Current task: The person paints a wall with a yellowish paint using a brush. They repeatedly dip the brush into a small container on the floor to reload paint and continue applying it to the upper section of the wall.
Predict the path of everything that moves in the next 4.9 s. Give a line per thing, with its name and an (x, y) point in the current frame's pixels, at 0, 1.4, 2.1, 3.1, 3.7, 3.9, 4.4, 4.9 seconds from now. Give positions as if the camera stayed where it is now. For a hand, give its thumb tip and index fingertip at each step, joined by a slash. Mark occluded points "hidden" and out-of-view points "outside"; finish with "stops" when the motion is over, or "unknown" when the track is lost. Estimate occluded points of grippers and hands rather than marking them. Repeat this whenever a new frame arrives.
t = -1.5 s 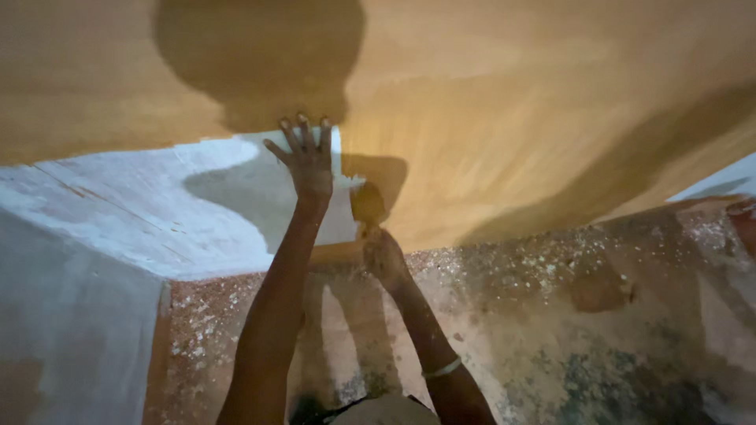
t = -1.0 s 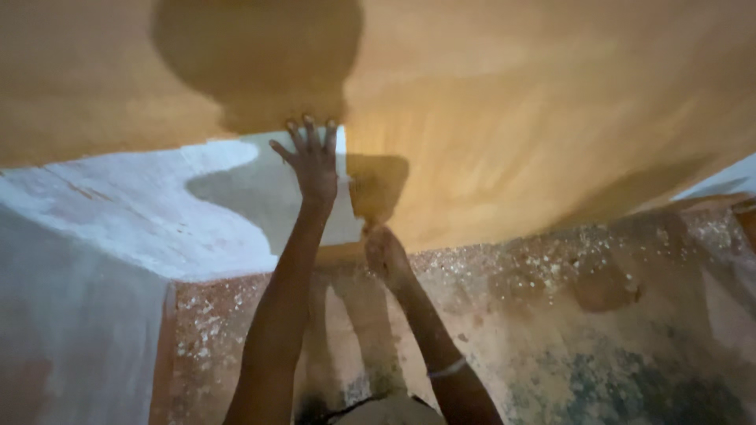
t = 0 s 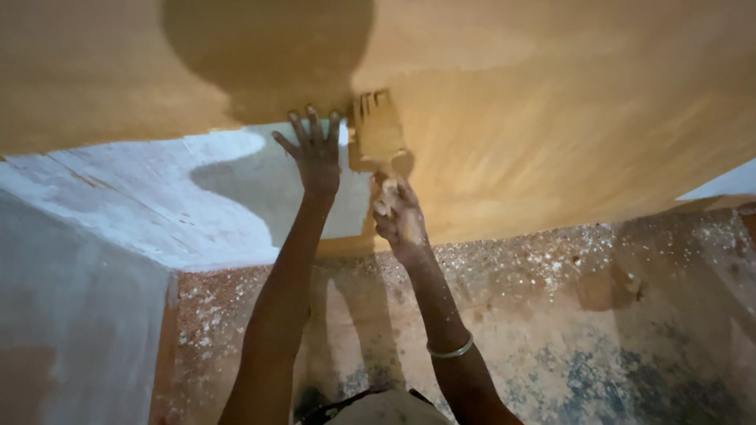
paint brush: (380, 137) (384, 134) (375, 158) (374, 225) (370, 202) (364, 207) (369, 199) (378, 134)
right hand: (389, 195)/(381, 188) (390, 202)/(386, 191) (380, 209)/(375, 204) (380, 231)/(370, 237) (382, 220)/(368, 226) (373, 223)/(366, 228) (375, 223)/(366, 219) (387, 190)/(375, 185)

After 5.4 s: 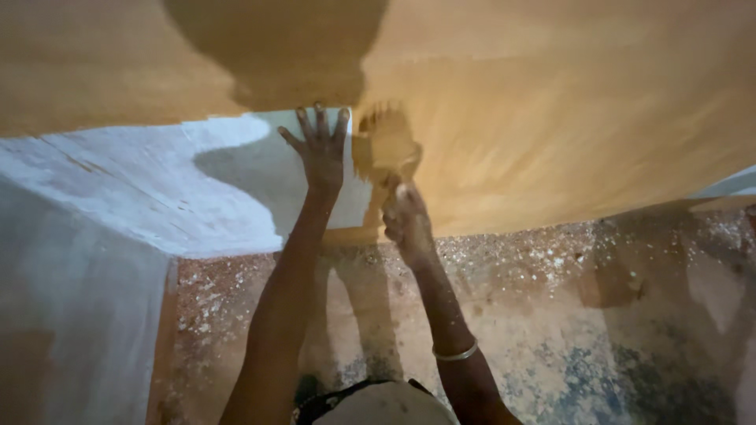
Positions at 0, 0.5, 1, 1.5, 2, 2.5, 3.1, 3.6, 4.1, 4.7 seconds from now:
paint brush: (390, 144) (375, 195) (371, 196) (378, 149) (371, 173) (367, 194) (365, 200) (374, 176) (383, 154) (375, 157)
left hand: (326, 135)/(344, 107) (319, 134)/(339, 107) (332, 145)/(345, 111) (328, 148)/(342, 120) (326, 146)/(343, 121) (326, 142)/(343, 116) (318, 139)/(343, 116) (335, 149)/(345, 118) (327, 147)/(344, 121) (334, 152)/(344, 122)
right hand: (405, 192)/(389, 193) (389, 210)/(376, 216) (384, 214)/(373, 221) (392, 196)/(380, 201) (387, 207)/(371, 207) (377, 214)/(367, 218) (374, 219)/(365, 224) (383, 210)/(377, 213) (392, 206)/(384, 201) (387, 203)/(376, 201)

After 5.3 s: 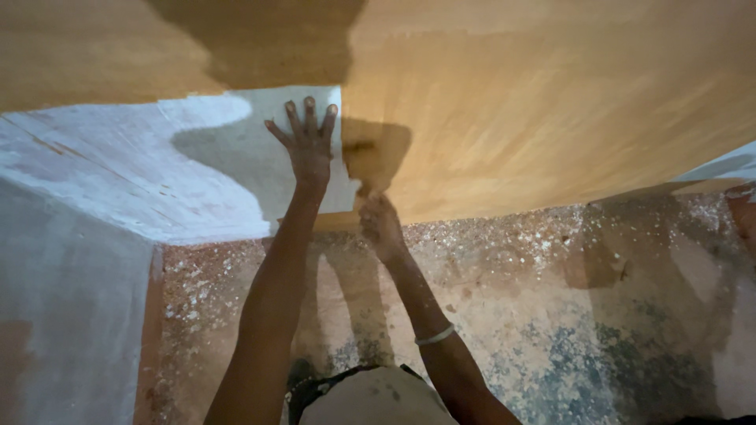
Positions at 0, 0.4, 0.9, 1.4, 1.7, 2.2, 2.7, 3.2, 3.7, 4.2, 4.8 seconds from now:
paint brush: (365, 168) (362, 184) (324, 264) (303, 299) (298, 296) (295, 287) (301, 294) (305, 290) (287, 292) (288, 296) (278, 294)
small paint mug: hidden hidden (240, 276) (240, 276) (227, 286) (224, 285) (234, 279) (237, 276) (228, 275) (238, 281) (229, 287)
left hand: (317, 134)/(333, 106) (316, 136)/(335, 109) (282, 263)/(273, 243) (270, 317)/(267, 317) (276, 308)/(271, 309) (283, 306)/(273, 310) (281, 308)/(272, 311) (280, 310)/(272, 314) (274, 310)/(269, 317) (290, 324)/(294, 325) (296, 324)/(298, 323)
right hand: (370, 201)/(362, 200) (371, 214)/(363, 215) (341, 278)/(342, 283) (319, 298)/(318, 293) (308, 293)/(307, 290) (305, 288)/(308, 287) (320, 288)/(321, 287) (324, 290)/(319, 287) (325, 295)/(304, 286) (329, 301)/(308, 291) (321, 295)/(299, 288)

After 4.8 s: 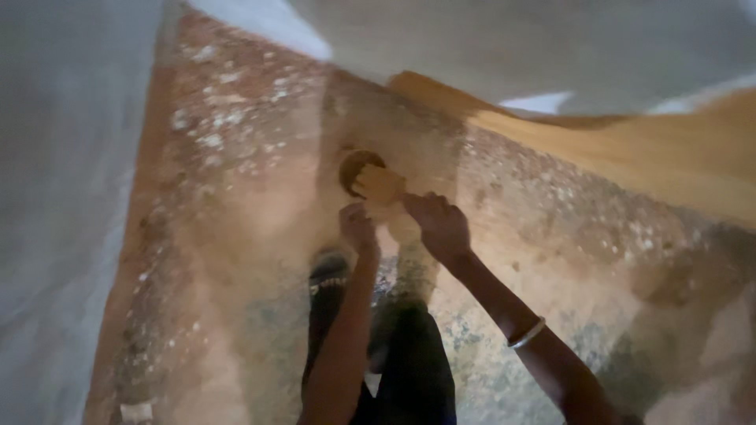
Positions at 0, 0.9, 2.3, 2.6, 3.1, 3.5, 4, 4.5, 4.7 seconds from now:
paint brush: (380, 185) (411, 197) (391, 176) (419, 191) (411, 187) (456, 206) (565, 180) (559, 151) (503, 171)
small paint mug: (360, 172) (370, 172) (368, 170) (373, 171) (368, 171) (370, 169) (443, 236) hidden hidden
left hand: (358, 207)/(359, 205) (365, 203)/(363, 201) (364, 204)/(364, 202) (370, 198)/(366, 199) (368, 198)/(368, 198) (376, 192)/(367, 192) (553, 130)/(643, 117) (570, 105)/(650, 75) (561, 81)/(618, 63)
right hand: (431, 218)/(412, 196) (449, 224)/(433, 205) (429, 208)/(421, 191) (444, 218)/(440, 201) (439, 210)/(431, 193) (460, 240)/(464, 228) (551, 213)/(537, 207) (529, 196)/(525, 184) (493, 187)/(487, 186)

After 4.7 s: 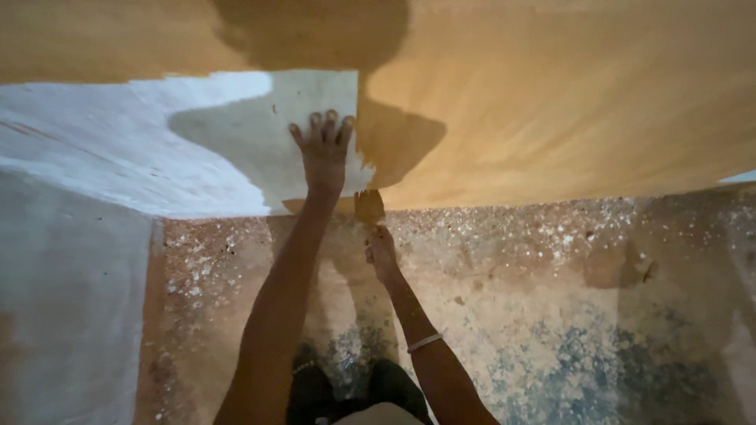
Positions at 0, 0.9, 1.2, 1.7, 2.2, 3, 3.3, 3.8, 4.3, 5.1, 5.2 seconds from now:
paint brush: (370, 209) (370, 185) (383, 155) (374, 185) (371, 198) (371, 195) (375, 178) (372, 186) (399, 139) (409, 129) (400, 129)
right hand: (369, 223)/(367, 225) (375, 206)/(371, 207) (389, 199)/(380, 191) (376, 202)/(373, 205) (370, 218)/(369, 218) (371, 218)/(370, 214) (381, 200)/(377, 200) (373, 209)/(369, 215) (404, 191)/(394, 181) (410, 193)/(401, 180) (400, 188)/(396, 171)

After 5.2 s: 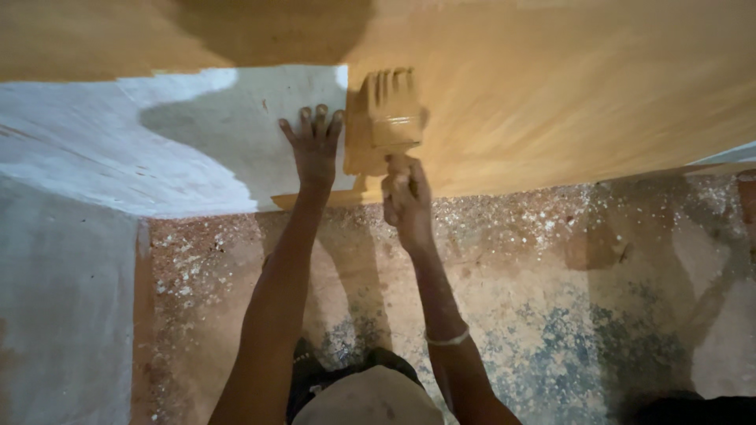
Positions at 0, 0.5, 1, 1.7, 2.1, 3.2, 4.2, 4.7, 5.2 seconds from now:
paint brush: (395, 118) (369, 169) (381, 196) (412, 124) (366, 192) (343, 192) (258, 266) (259, 266) (254, 272)
left hand: (324, 136)/(337, 112) (325, 135)/(335, 113) (339, 129)/(347, 106) (314, 136)/(355, 107) (301, 127)/(344, 100) (320, 237)/(298, 224) (254, 291)/(248, 291) (251, 293)/(249, 293) (259, 293)/(258, 297)
right hand: (396, 178)/(391, 161) (377, 201)/(371, 200) (387, 218)/(382, 216) (421, 179)/(402, 168) (377, 211)/(367, 212) (355, 219)/(355, 209) (273, 268)/(263, 263) (271, 268)/(266, 262) (266, 270)/(260, 266)

